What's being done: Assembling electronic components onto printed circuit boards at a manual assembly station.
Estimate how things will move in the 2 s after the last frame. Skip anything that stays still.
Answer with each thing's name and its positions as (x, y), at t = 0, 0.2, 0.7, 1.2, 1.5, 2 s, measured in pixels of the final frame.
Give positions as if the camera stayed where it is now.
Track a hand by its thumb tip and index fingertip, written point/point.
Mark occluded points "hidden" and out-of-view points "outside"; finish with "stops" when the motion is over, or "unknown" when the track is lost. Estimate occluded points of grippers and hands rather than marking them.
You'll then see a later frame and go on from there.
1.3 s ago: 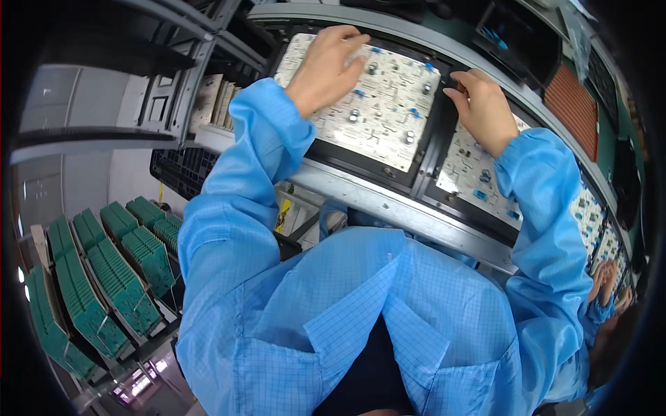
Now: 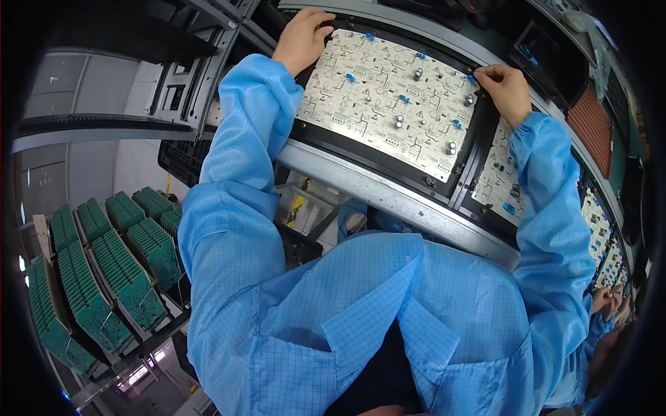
small black swivel board clip: (333, 26) (341, 26) (348, 27) hidden hidden hidden
left hand: (328, 28)/(332, 22) (337, 25)/(342, 18) (349, 27)/(342, 22) (395, 109)/(387, 98) (437, 185)/(430, 172) (333, 124)/(327, 105)
right hand: (479, 75)/(478, 71) (475, 74)/(476, 74) (492, 80)/(485, 74) (460, 166)/(466, 160) (461, 168)/(461, 160) (497, 191)/(501, 171)

